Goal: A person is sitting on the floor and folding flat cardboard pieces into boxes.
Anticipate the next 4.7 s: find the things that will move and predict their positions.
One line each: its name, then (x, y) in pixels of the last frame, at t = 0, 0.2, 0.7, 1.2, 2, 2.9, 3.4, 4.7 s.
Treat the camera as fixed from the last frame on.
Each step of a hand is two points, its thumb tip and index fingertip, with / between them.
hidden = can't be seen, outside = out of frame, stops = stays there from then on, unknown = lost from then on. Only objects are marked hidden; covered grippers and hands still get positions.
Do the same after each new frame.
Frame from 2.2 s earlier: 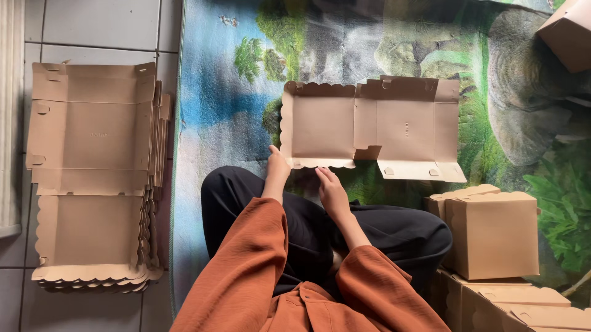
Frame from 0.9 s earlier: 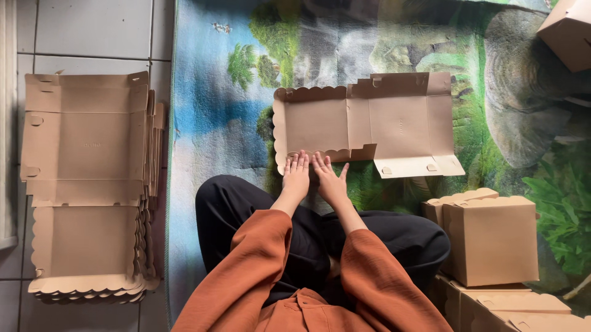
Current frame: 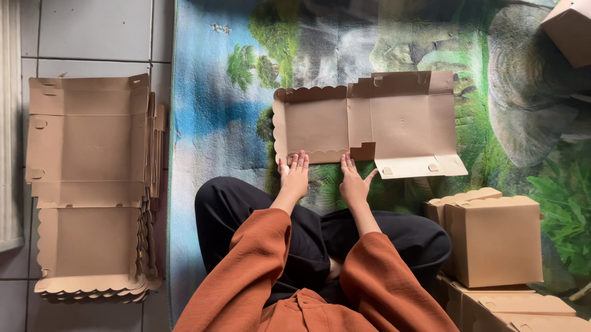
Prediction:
brown cardboard box blank with scalloped lid: (367, 123) (366, 124) (368, 126) (350, 110) (331, 95) (333, 98) (332, 96) (335, 104)
left hand: (298, 181)/(306, 155) (298, 185)/(307, 156) (302, 167)/(299, 164) (329, 202)/(330, 194) (295, 178)/(279, 164) (299, 198)/(297, 177) (299, 204)/(296, 177) (309, 182)/(309, 181)
right hand: (350, 184)/(342, 156) (349, 184)/(342, 156) (336, 183)/(337, 175) (335, 179)/(351, 162) (367, 189)/(368, 177) (351, 204)/(339, 184) (344, 206)/(337, 185) (354, 193)/(352, 185)

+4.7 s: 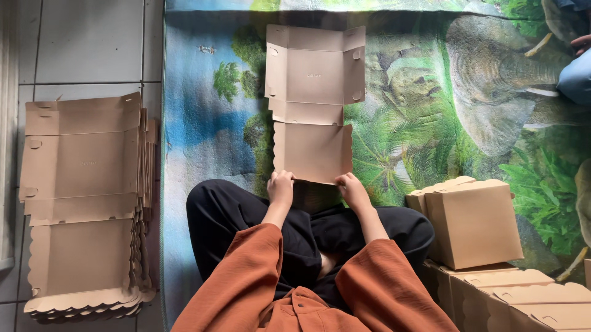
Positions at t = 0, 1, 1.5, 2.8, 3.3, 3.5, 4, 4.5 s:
brown cardboard box blank with scalloped lid: (312, 107) (312, 112) (313, 113) (312, 114) (308, 116) (301, 116) (299, 116) (296, 124)
left hand: (294, 182)/(294, 181) (327, 208)/(332, 185) (325, 210)/(330, 185) (281, 182)/(283, 179) (296, 200)/(297, 195) (312, 205)/(316, 197) (287, 186)/(284, 178) (284, 186)/(279, 178)
right hand: (337, 188)/(335, 181) (338, 180)/(339, 178) (348, 199)/(338, 178) (343, 193)/(340, 183) (342, 193)/(340, 187) (346, 190)/(357, 173) (298, 183)/(306, 165) (332, 192)/(316, 174)

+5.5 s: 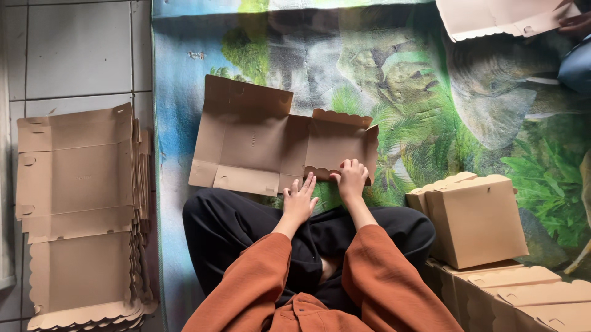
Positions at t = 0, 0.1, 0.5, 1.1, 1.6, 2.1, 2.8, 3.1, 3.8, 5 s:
brown cardboard box blank with scalloped lid: (286, 146) (286, 145) (286, 144) (285, 146) (285, 145) (287, 145) (284, 145) (308, 144) (314, 146) (315, 146)
left hand: (316, 199)/(315, 178) (317, 198)/(314, 177) (314, 196)/(314, 176) (314, 194)/(313, 176) (313, 196)/(313, 176) (298, 189)/(303, 181) (289, 198)/(284, 186) (291, 192)/(292, 184) (310, 194)/(303, 179) (311, 198)/(304, 180)
right hand: (333, 177)/(343, 168) (332, 179)/(337, 168) (319, 196)/(321, 173) (353, 200)/(350, 178) (359, 199)/(357, 183) (357, 195)/(364, 171) (322, 191)/(311, 177) (340, 195)/(336, 182) (333, 208)/(323, 193) (322, 197)/(321, 173)

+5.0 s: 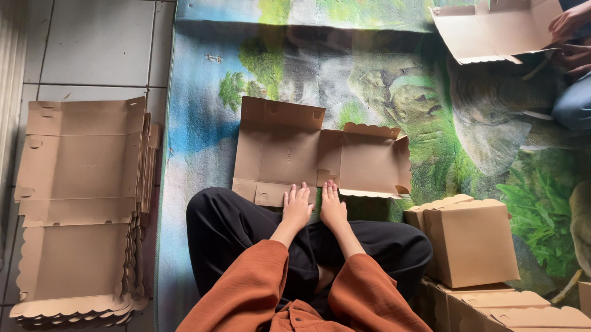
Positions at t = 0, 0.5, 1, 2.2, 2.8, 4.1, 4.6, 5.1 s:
brown cardboard box blank with scalloped lid: (321, 157) (326, 154) (355, 160) (353, 154) (354, 156) (352, 154) (347, 155) (312, 146)
left hand: (313, 207)/(308, 189) (313, 203)/(311, 186) (292, 195)/(297, 183) (298, 204)/(306, 180) (301, 199)/(306, 180) (296, 197)/(304, 183) (300, 187)/(295, 173) (336, 241)/(342, 222)
right hand: (324, 207)/(325, 183) (329, 203)/(331, 181) (361, 207)/(366, 184) (328, 179)/(327, 172) (335, 211)/(337, 179) (332, 217)/(324, 207) (337, 196)/(348, 193) (331, 186)/(337, 175)

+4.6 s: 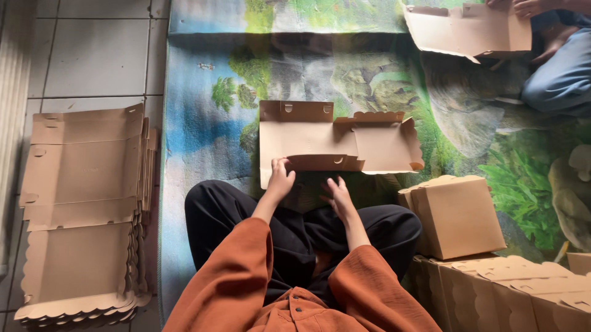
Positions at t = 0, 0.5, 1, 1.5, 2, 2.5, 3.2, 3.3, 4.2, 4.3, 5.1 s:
brown cardboard box blank with scalloped lid: (335, 141) (301, 134) (310, 122) (309, 121) (310, 120) (310, 121) (308, 120) (309, 121) (309, 122) (309, 123) (304, 140)
left hand: (294, 174)/(287, 162) (330, 218)/(334, 199) (269, 184)/(257, 170) (282, 191)/(278, 179) (284, 210)/(294, 183) (286, 207)/(294, 182) (291, 204)/(295, 182) (292, 202)/(295, 181) (298, 194)/(285, 177) (296, 190)/(285, 178) (288, 192)/(284, 196)
right hand: (328, 178)/(339, 176) (323, 172)/(328, 162) (360, 172)/(372, 175) (333, 194)/(338, 179) (342, 202)/(336, 178) (334, 202)/(332, 187) (328, 203)/(332, 186) (328, 203)/(332, 185) (334, 193)/(343, 181) (338, 189)/(341, 182) (343, 185)/(351, 186)

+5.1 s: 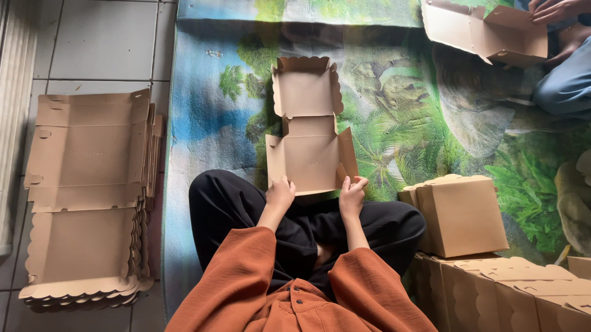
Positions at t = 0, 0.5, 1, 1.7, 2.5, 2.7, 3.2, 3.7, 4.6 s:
left hand: (292, 183)/(288, 188) (293, 179)/(286, 177) (283, 181)/(271, 175) (287, 183)/(277, 177) (292, 181)/(280, 176) (292, 182)/(281, 177) (292, 182)/(279, 175) (290, 185)/(280, 178) (288, 177)/(285, 179)
right hand: (348, 179)/(355, 180) (297, 202)/(303, 195) (291, 189)/(294, 184) (293, 190)/(295, 181) (294, 187)/(293, 180) (294, 187)/(293, 180) (299, 185)/(295, 180) (292, 184)/(292, 179) (295, 185)/(299, 176)

